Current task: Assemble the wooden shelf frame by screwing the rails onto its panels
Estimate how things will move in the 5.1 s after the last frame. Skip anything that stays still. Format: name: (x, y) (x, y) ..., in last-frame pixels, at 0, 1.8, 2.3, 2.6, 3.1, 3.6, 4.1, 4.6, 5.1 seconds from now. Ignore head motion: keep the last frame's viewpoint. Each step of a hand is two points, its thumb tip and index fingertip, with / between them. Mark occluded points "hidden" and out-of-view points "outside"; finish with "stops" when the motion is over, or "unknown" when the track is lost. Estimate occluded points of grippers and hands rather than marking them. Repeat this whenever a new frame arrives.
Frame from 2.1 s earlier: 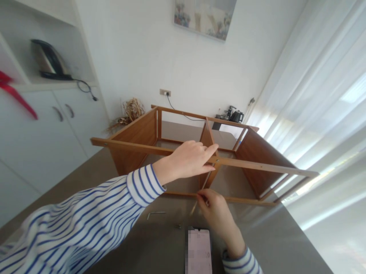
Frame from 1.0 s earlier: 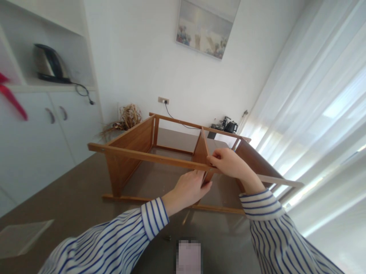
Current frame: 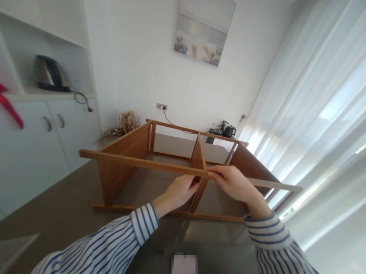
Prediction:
wooden shelf frame: (198, 166) (196, 165) (175, 159) (168, 158) stops
small brass screw: (161, 252) (161, 252) (161, 252) (161, 252) (161, 252) (168, 246) (175, 240) (181, 234) (208, 218)
left hand: (198, 183)/(199, 181) (116, 185)/(105, 182) unknown
right hand: (211, 174)/(207, 177) (273, 212)/(278, 210) (253, 215)/(258, 212) (246, 217)/(252, 214) (247, 220)/(255, 217) (233, 236)/(234, 225) (199, 242)/(194, 232) (186, 244)/(179, 235) (215, 227)/(212, 224)

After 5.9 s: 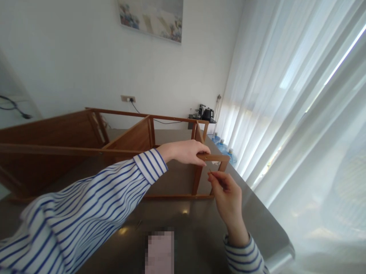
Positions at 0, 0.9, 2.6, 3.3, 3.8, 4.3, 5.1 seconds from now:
small brass screw: (209, 170) (207, 161) (208, 161) (208, 160) (208, 160) (206, 160) (205, 158)
right hand: (212, 178)/(212, 176) (212, 167)/(209, 163) (213, 166)/(209, 162) (213, 166)/(209, 163) (211, 166)/(208, 163) (211, 164)/(207, 161) (209, 162)/(206, 160)

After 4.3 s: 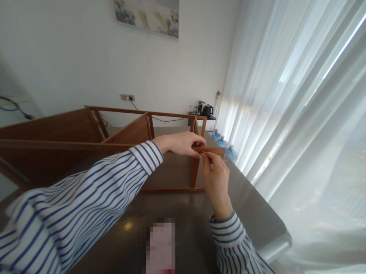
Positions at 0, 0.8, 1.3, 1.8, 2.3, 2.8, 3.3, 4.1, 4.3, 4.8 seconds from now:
silver Allen key: hidden hidden hidden hidden hidden (110, 226) (110, 226) (143, 209) (151, 205) (169, 195)
left hand: (200, 158)/(204, 150) (200, 157)/(202, 153) (199, 157)/(201, 153) (199, 157)/(201, 153) (200, 158)/(203, 153) (183, 156)/(194, 139) (111, 224)/(117, 217) (122, 223)/(121, 227) (132, 219)/(132, 224) (168, 198)/(170, 200)
right hand: (207, 157)/(204, 155) (206, 155)/(203, 154) (205, 155)/(203, 152) (205, 154)/(203, 153) (207, 158)/(207, 154) (204, 175)/(202, 172) (174, 196)/(171, 196) (172, 204)/(169, 203) (174, 205)/(170, 204) (171, 207)/(168, 201)

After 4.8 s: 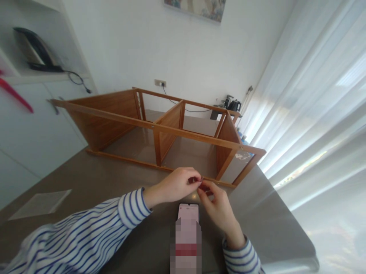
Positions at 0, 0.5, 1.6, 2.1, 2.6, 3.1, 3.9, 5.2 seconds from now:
silver Allen key: (201, 180) (222, 175) (247, 156) (246, 154) (244, 152) (245, 153) stops
left hand: (199, 183)/(200, 185) (221, 174)/(220, 172) (239, 153)/(238, 148) (239, 153)/(238, 148) (240, 153)/(238, 148) (241, 151)/(239, 148) (240, 152)/(239, 148) (236, 153)/(239, 149)
right hand: (201, 191)/(197, 185) (217, 183)/(213, 182) (249, 167)/(241, 168) (247, 162)/(241, 170) (246, 157)/(241, 155) (246, 162)/(243, 158) (239, 165)/(239, 157) (247, 172)/(245, 161)

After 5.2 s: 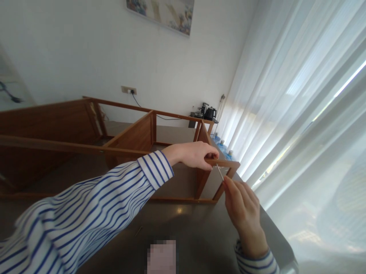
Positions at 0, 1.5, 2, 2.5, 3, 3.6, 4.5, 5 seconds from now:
right hand: (225, 189)/(221, 179) (224, 191)/(215, 181) (228, 181)/(227, 175) (224, 179)/(221, 174) (225, 186)/(220, 176) (221, 180)/(219, 175) (227, 177)/(223, 176) (224, 185)/(219, 176)

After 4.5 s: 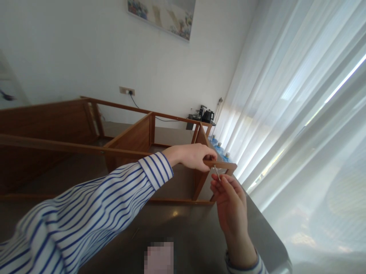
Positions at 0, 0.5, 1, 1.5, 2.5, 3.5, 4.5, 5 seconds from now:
right hand: (225, 179)/(221, 178) (222, 187)/(217, 177) (217, 178)/(216, 174) (215, 186)/(214, 177) (220, 184)/(216, 177) (217, 187)/(215, 175) (220, 175)/(220, 187) (223, 174)/(216, 183)

